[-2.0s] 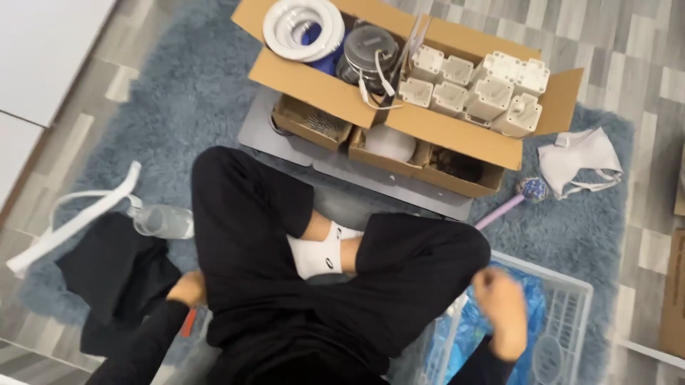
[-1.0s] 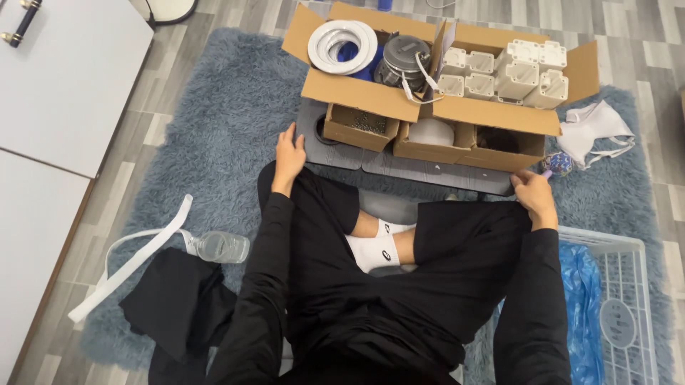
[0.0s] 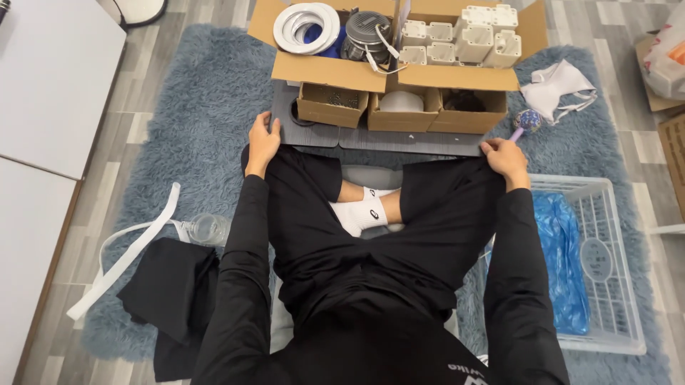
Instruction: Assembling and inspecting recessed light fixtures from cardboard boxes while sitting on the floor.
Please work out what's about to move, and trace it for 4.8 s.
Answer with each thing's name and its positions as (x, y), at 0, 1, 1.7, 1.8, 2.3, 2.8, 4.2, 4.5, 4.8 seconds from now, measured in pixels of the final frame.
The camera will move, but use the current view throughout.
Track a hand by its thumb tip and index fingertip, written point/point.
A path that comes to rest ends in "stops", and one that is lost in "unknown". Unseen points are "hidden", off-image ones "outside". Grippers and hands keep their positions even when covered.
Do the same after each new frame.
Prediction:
gray lap table: (383, 126) (383, 101) stops
white trim ring: (303, 28) outside outside outside (393, 19) (403, 27) (417, 47) stops
frosted diffuser disc: (402, 103) (402, 103) hidden hidden hidden (430, 50) (416, 35) (419, 29) (420, 26)
left hand: (278, 119)/(271, 112) (323, 15)/(319, 11) outside outside (366, 21)/(364, 1) (372, 40)/(372, 16) (409, 79)/(399, 49) (413, 80)/(404, 45) (390, 5)/outside
right hand: (481, 145)/(487, 143) (411, 83)/(407, 80) (385, 91)/(392, 91) (391, 96)/(400, 88) (409, 79)/(405, 70) (448, 53)/(440, 51) (421, 51)/(430, 35) (420, 50)/(429, 37) (422, 57)/(430, 41)

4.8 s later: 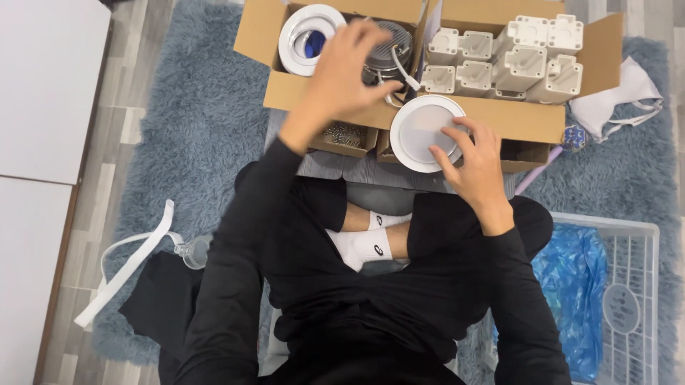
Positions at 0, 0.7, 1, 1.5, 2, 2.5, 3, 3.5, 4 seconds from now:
gray ribbed light housing with wire: (387, 45) outside (317, 125) (377, 201) (427, 155) (434, 126) (430, 132) (431, 136) (431, 141)
left hand: (396, 85)/(389, 42) (371, 39)/outside (322, 157)/(327, 79) (367, 235)/(361, 157) (404, 171)/(396, 138) (426, 137)/(418, 95) (420, 143)/(417, 112) (422, 150)/(413, 122) (420, 152)/(417, 127)
right hand: (433, 150)/(444, 131) (439, 158)/(450, 138) (396, 174)/(410, 142) (399, 214)/(404, 199) (441, 167)/(458, 137) (452, 129)/(462, 106) (445, 137)/(453, 118) (448, 144)/(456, 124) (445, 149)/(455, 131)

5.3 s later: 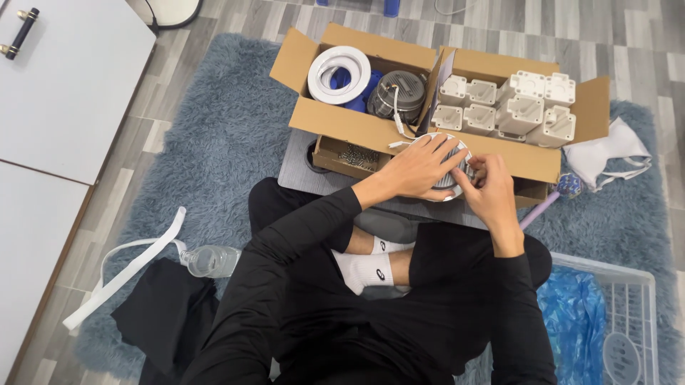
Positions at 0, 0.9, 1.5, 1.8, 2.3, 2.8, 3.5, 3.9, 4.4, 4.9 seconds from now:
white trim ring: (440, 167) (429, 230) (437, 235) (421, 231) (559, 260) (576, 295) (566, 272) stops
frosted diffuser disc: hidden hidden hidden (422, 230) (558, 256) (575, 294) (565, 269) stops
gray ribbed light housing with wire: (442, 167) (420, 235) (425, 240) (406, 236) hidden hidden hidden hidden hidden hidden
white trim ring: (339, 75) (339, 75) (339, 75) (339, 75) (339, 75) (339, 75) (339, 75) (340, 91) (347, 78) (389, 122)
left hand: (453, 190)/(467, 147) (420, 253)/(436, 201) (435, 252)/(433, 206) (411, 230)/(432, 214) (440, 273)/(450, 247) (402, 289)/(408, 273) (357, 181)/(362, 171) (357, 111)/(351, 96) (343, 96)/(343, 81) (371, 131)/(373, 110)
right hand: (451, 171)/(472, 162) (404, 287)/(458, 199) (443, 265)/(444, 214) (461, 246)/(454, 215) (565, 281)/(572, 262) (583, 314)/(592, 320) (591, 310)/(615, 324) (570, 199)/(574, 192) (422, 179)/(416, 178) (400, 178)/(403, 179)

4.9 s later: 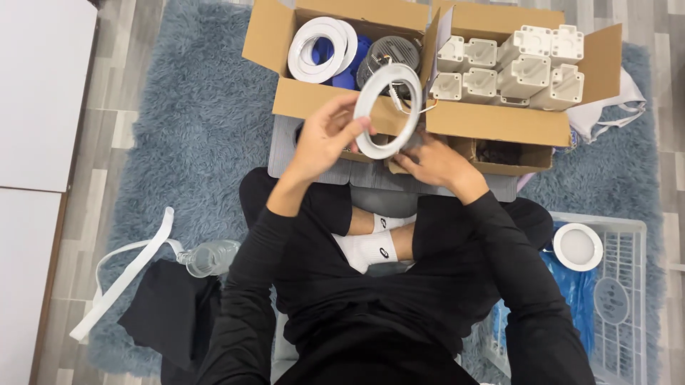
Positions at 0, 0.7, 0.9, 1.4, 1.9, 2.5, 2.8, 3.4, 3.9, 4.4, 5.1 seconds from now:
white trim ring: (387, 110) (402, 120) (412, 123) (412, 141) (406, 140) (415, 143) (426, 147) (428, 149) stops
frosted diffuser disc: hidden hidden hidden hidden hidden (507, 144) (430, 145) stops
left hand: (366, 120)/(366, 94) (379, 122)/(381, 103) (382, 129)/(381, 106) (384, 150)/(386, 123) (377, 143)/(378, 117) (387, 154)/(385, 123) (406, 181)/(393, 132) (401, 182)/(399, 137) (403, 180)/(400, 140) (407, 178)/(404, 140) (424, 168)/(397, 125)
right hand: (397, 160)/(399, 158) (405, 157)/(420, 139) (414, 155)/(422, 136) (481, 161)/(472, 154) (422, 170)/(423, 167) (516, 143)/(533, 117) (444, 136)/(459, 112) (422, 149)/(434, 123) (424, 159)/(438, 129) (431, 155)/(443, 131) (433, 156)/(442, 140)

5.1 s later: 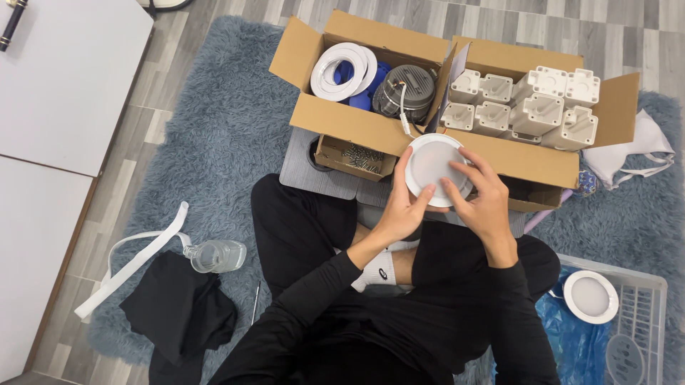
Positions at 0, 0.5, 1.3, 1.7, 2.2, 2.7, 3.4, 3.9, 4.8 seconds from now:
white trim ring: (440, 170) (441, 166) (445, 165) (448, 160) stops
frosted diffuser disc: (439, 169) (441, 165) (446, 165) (448, 160) (448, 157) (448, 157) hidden hidden hidden
gray ribbed light housing with wire: (407, 89) (407, 89) (411, 79) (383, 32) (375, 142) (434, 187) (464, 153) (455, 151) (451, 158)
left hand: (431, 189)/(410, 146) (422, 181)/(417, 147) (414, 106)/(413, 56) (399, 73)/(373, 3) (389, 171)/(382, 103) (425, 196)/(415, 142) (444, 153)/(446, 126) (445, 165)/(449, 132) (436, 168)/(438, 144)
right hand: (442, 179)/(452, 164) (432, 191)/(453, 161) (429, 200)/(454, 160) (430, 191)/(454, 154) (421, 205)/(448, 168) (440, 207)/(460, 188) (486, 158)/(500, 137) (471, 160)/(484, 139) (463, 168)/(473, 149)

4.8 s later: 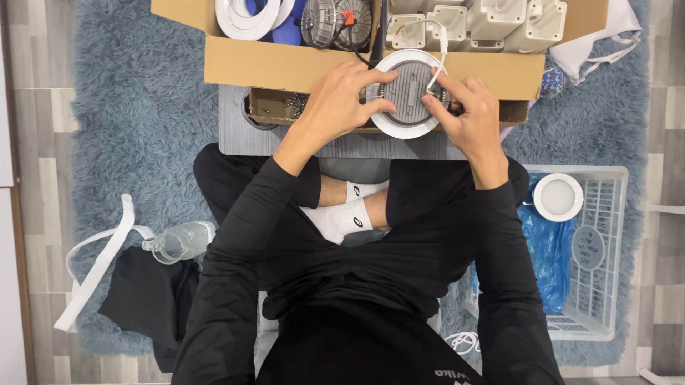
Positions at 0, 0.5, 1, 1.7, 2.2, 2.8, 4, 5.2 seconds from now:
white trim ring: (408, 94) (413, 96) (419, 96) (430, 201) (413, 212) (385, 218) (416, 237) (513, 202)
gray ribbed light housing with wire: (410, 92) (415, 93) (422, 92) (412, 192) (397, 205) (375, 209) (402, 224) hidden
left hand: (394, 108)/(391, 77) (406, 116)/(408, 65) (415, 125)/(433, 60) (412, 233)/(421, 154) (402, 241)/(404, 170) (377, 243)/(379, 172) (401, 255)/(407, 200) (297, 83)/(289, 59)
right hand: (426, 99)/(435, 74) (428, 99)/(437, 75) (425, 99)/(438, 76) (393, 236)/(465, 144) (384, 259)/(426, 173) (373, 261)/(397, 178) (429, 214)/(427, 191) (510, 207)/(524, 207)

